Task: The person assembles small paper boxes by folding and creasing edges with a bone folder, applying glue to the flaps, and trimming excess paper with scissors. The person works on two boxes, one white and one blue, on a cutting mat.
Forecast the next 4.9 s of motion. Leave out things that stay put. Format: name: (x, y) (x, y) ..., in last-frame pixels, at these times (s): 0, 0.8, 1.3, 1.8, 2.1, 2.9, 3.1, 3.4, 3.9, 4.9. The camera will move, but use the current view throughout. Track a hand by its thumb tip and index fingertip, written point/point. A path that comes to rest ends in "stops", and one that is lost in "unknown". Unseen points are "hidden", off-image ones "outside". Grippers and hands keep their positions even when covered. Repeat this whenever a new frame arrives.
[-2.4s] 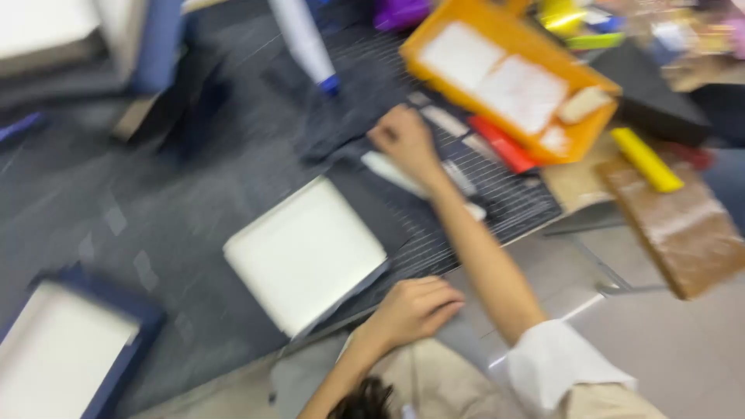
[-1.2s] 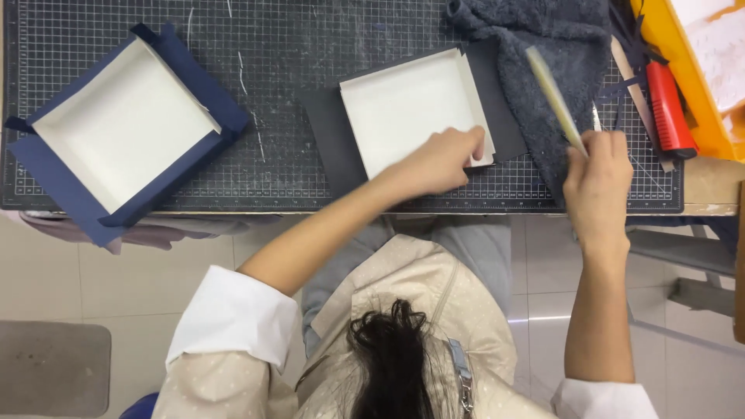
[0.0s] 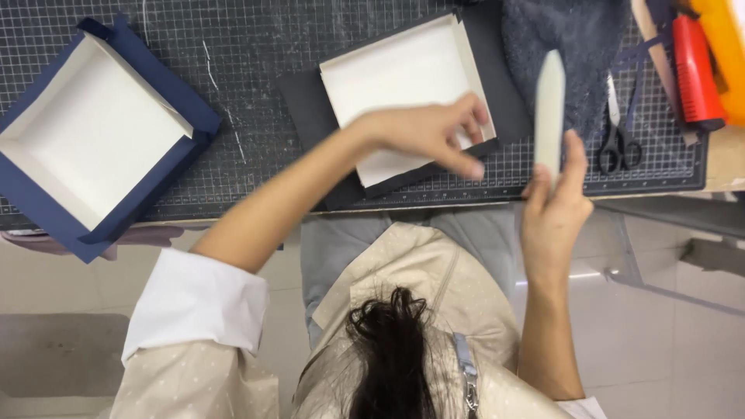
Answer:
white box with black paper flaps: (406, 102) (390, 101) (393, 94) (398, 90) (399, 95) (389, 104) (390, 105) (389, 108) (394, 108) (437, 120)
white bone folder: (548, 130) (550, 88) (550, 88) (550, 88) (550, 88) (550, 88) (550, 88) (550, 88) (550, 88) (528, 134)
left hand: (481, 178)/(486, 128) (439, 183)/(438, 155) (445, 163)/(459, 155) (453, 157)/(453, 159) (413, 167)/(414, 168) (372, 166)/(371, 168) (373, 165)/(372, 166) (358, 171)/(356, 174) (334, 173)/(335, 175) (437, 227)/(427, 177)
right hand: (538, 167)/(569, 131) (467, 161)/(466, 163) (475, 153)/(467, 167) (483, 152)/(465, 160) (478, 159)/(464, 162) (433, 164)/(415, 166) (399, 167)/(390, 166) (396, 167)/(392, 171) (366, 171)/(362, 167) (529, 166)/(541, 120)

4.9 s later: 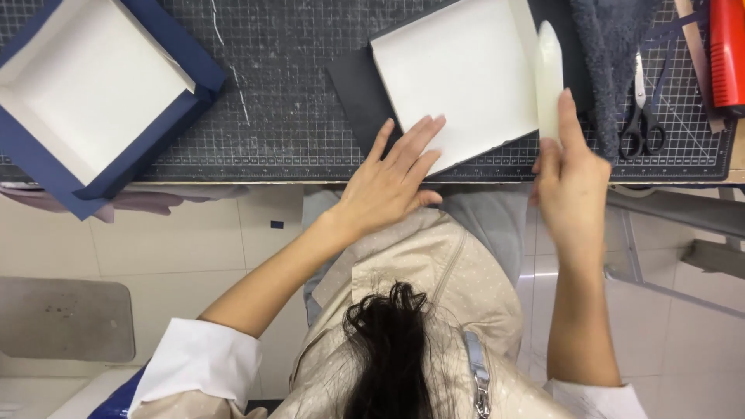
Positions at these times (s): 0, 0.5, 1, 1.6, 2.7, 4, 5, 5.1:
white box with black paper flaps: (460, 81) (459, 79) (453, 81) (451, 80) (430, 77) (373, 87) (382, 66) (383, 68)
white bone folder: (549, 111) (465, 150) (456, 149) (488, 139) (457, 155) (424, 152) (495, 38) (508, 36)
left hand: (447, 202)/(440, 150) (433, 178)/(448, 128) (434, 185)/(427, 111) (423, 173)/(400, 95) (399, 150)/(406, 70) (389, 133)/(372, 91) stops
right hand: (550, 142)/(567, 92) (447, 188)/(479, 146) (441, 177)/(469, 139) (467, 163)/(497, 128) (433, 178)/(463, 145) (400, 184)/(421, 150) (502, 69)/(497, 24) (511, 59)/(511, 20)

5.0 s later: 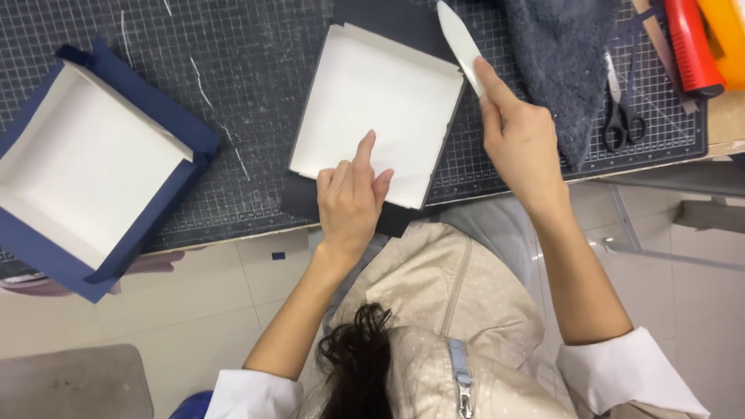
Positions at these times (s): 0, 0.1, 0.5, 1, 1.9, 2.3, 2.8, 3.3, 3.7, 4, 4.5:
white box with black paper flaps: (376, 115) (378, 117) (378, 118) (404, 130) (397, 129) (391, 120) (454, 82) (433, 78) (431, 85) stops
white bone folder: (475, 68) (487, 65) (484, 113) (635, 12) (599, 30) (700, 72) (507, 138) (485, 168) (481, 172) (492, 147) (493, 148)
left hand: (393, 172)/(370, 136) (392, 172)/(370, 136) (394, 170)/(373, 134) (468, 120)/(449, 56) (407, 73)/outside (329, 96)/(330, 6) (505, 94)/outside (475, 83)/outside (477, 82)/outside (478, 84)/outside (480, 84)/outside
right hand: (489, 101)/(478, 61) (497, 91)/(490, 55) (496, 113)/(484, 92) (619, 43)/(646, 7) (580, 52)/(625, 26) (688, 86)/(619, 103) (486, 138)/(469, 105) (448, 165)/(438, 135) (436, 182)/(423, 160) (443, 158)/(431, 145) (442, 153)/(433, 139)

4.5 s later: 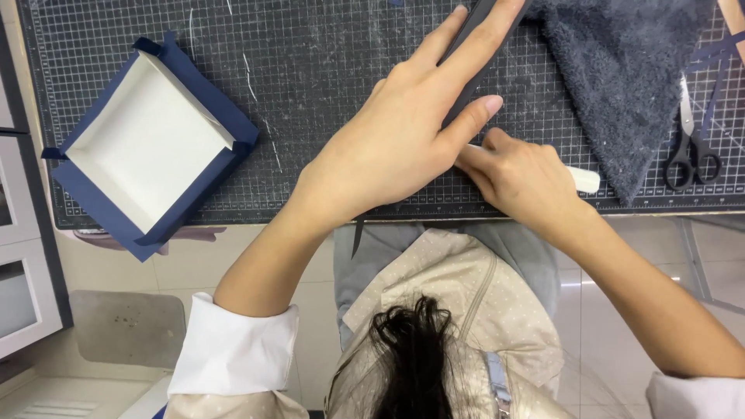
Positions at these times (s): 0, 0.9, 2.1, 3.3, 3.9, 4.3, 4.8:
white box with black paper flaps: (440, 102) (439, 100) (438, 91) (452, 85) stops
white bone folder: (518, 165) (534, 154) (540, 139) (539, 118) (561, 101) (527, 140) (533, 131)
left hand: (491, 101)/outside (491, 98)/outside (489, 97)/outside (499, 89)/outside (493, 85)/outside (501, 80)/outside (500, 82)/outside
right hand: (463, 164)/(456, 149) (475, 153)/(477, 137) (483, 143)/(476, 124) (495, 94)/(498, 72) (514, 73)/(507, 51) (509, 121)/(485, 113) (501, 114)/(493, 97)

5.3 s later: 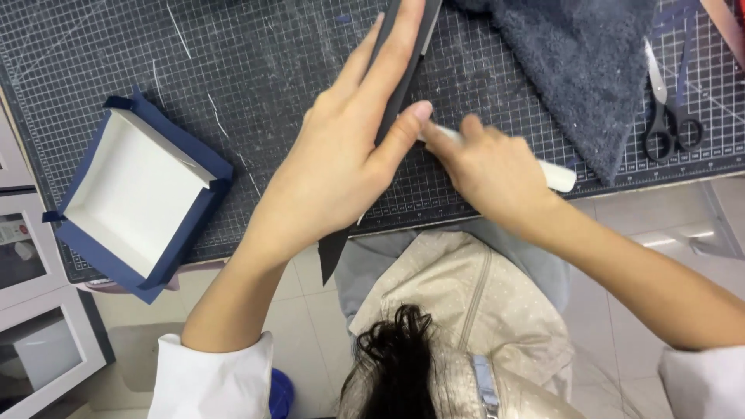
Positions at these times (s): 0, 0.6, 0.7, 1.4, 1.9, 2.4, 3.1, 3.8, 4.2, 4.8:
white box with black paper flaps: (382, 109) (384, 98) (385, 94) (391, 96) (386, 100) (391, 89) (393, 92) (374, 107) (372, 112) (367, 120)
white bone folder: (491, 152) (482, 184) (484, 177) (484, 195) (483, 209) (489, 187) (490, 201) (466, 200) (499, 188) (493, 185)
left hand: (424, 104)/outside (425, 91)/outside (425, 93)/(412, 3) (426, 70)/outside (420, 81)/(408, 8) (414, 80)/(405, 12) (414, 77)/(404, 15) (404, 83)/(396, 24) (368, 152)/(354, 101) (412, 161)/(391, 118)
right hand: (440, 151)/(423, 116) (432, 180)/(420, 179) (430, 175)/(431, 186) (434, 192)/(428, 195) (427, 198)/(431, 221) (422, 187)/(423, 184) (432, 186)/(433, 206) (410, 209)/(413, 196) (492, 192)/(501, 160) (488, 184)/(491, 156)

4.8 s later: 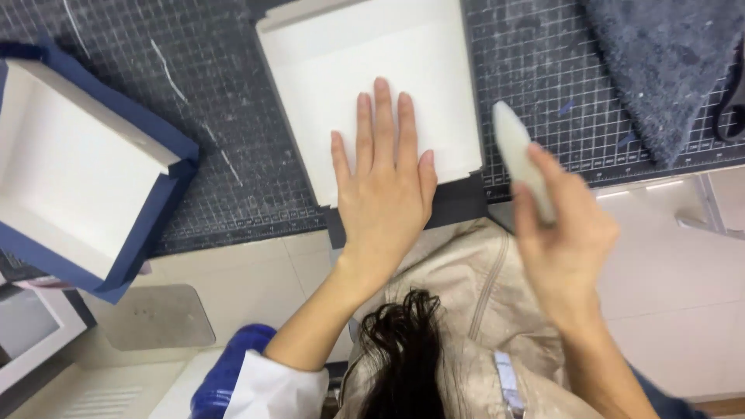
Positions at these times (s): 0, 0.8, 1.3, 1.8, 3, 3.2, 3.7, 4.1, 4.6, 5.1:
white bone folder: (533, 186) (516, 177) (510, 52) outside (360, 117) (317, 68) (311, 81) (309, 28) (338, 29) (323, 73)
left hand: (430, 151)/(405, 94) (428, 152)/(398, 97) (427, 153)/(397, 98) (429, 152)/(398, 97) (415, 159)/(396, 129) (414, 159)/(395, 128) (417, 165)/(400, 129) (413, 161)/(389, 122) (415, 158)/(393, 117) (415, 159)/(395, 124)
right hand: (525, 184)/(535, 150) (495, 170)/(489, 140) (490, 40)/(461, 22) outside (353, 107)/(294, 119) (275, 69)/(238, 77) (262, 73)/(228, 61) (248, 33)/(217, 3) (289, 22)/outside (288, 80)/(245, 65)

